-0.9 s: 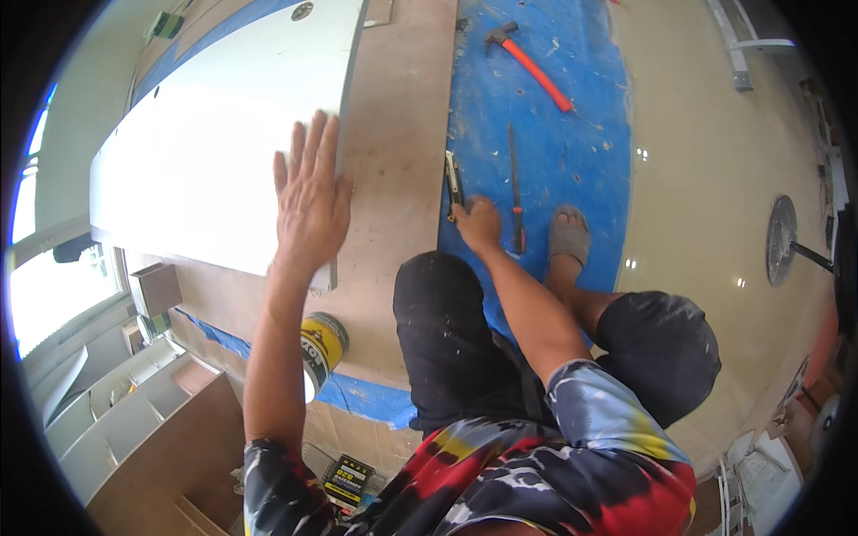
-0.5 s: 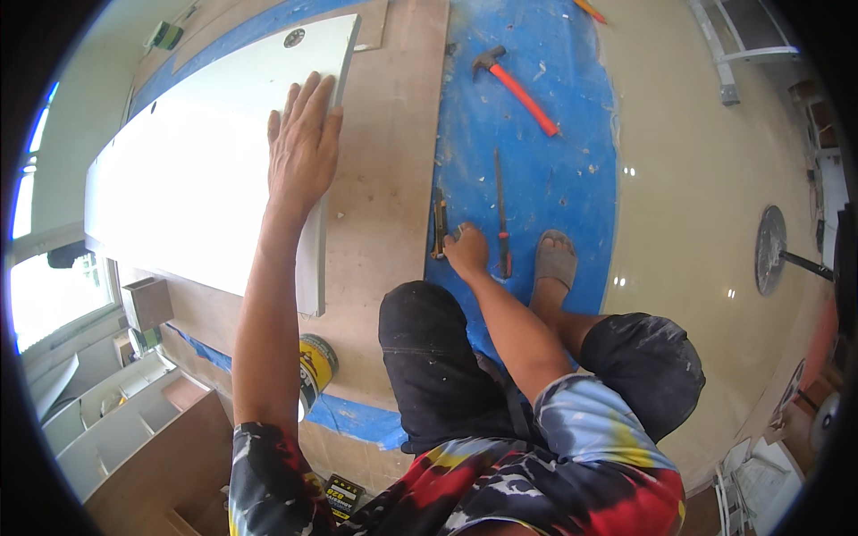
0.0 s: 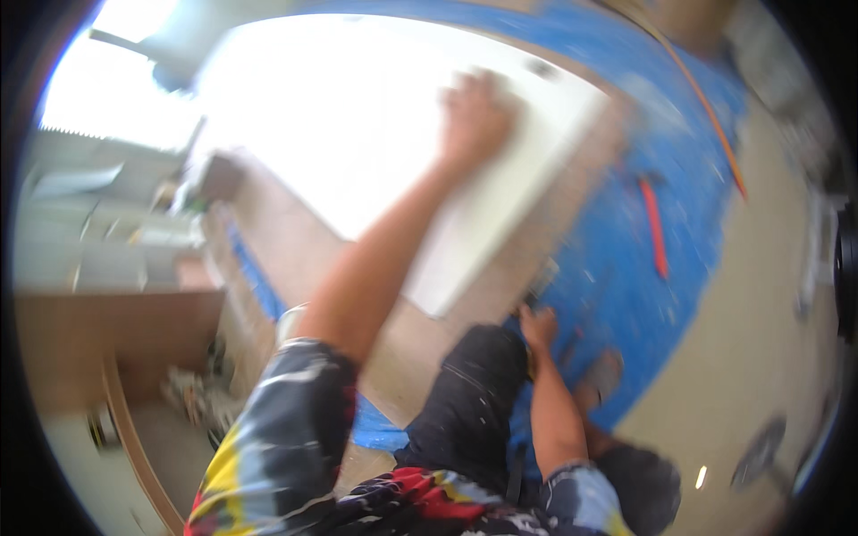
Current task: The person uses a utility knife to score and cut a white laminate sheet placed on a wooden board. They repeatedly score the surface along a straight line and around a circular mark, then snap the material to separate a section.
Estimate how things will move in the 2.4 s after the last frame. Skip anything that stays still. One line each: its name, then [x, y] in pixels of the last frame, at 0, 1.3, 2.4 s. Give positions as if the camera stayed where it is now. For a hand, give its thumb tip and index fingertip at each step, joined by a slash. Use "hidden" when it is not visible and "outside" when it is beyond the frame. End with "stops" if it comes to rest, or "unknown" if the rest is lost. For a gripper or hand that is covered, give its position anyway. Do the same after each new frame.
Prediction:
black and yellow utility knife: hidden [656, 224] [602, 230]
metal file with red and black handle: [585, 322] [654, 212] [609, 217]
yellow utility knife: hidden [670, 275] [575, 281]
left hand: [511, 106]/[484, 78] [497, 114]/[475, 83] [511, 157]/[483, 123]
right hand: [522, 307]/[537, 311] [641, 249]/[653, 248] [630, 365]/[634, 360]

